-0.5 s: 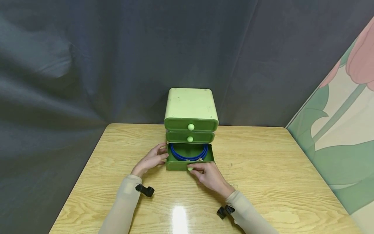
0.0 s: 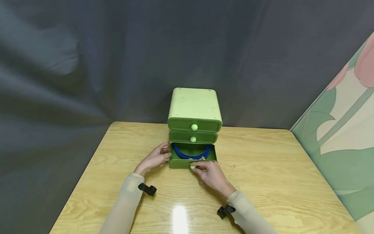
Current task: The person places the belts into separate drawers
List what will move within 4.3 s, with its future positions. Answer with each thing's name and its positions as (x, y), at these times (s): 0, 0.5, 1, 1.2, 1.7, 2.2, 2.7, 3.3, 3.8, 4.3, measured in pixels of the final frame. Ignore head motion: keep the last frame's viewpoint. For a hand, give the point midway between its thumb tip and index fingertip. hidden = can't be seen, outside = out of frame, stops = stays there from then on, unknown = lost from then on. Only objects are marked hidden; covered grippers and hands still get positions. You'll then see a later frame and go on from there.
green drawer with round knob: (192, 160) (192, 158) (192, 156) (192, 156) (192, 155) (191, 155) (191, 154) stops
right hand: (196, 168) (195, 165) (195, 162) (195, 161) (195, 159) (195, 159) (195, 159) (195, 157) stops

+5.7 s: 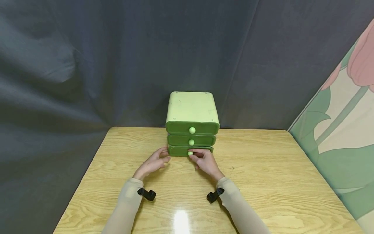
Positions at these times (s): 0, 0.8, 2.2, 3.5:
right hand: (193, 153) (193, 153) (195, 153) (207, 154)

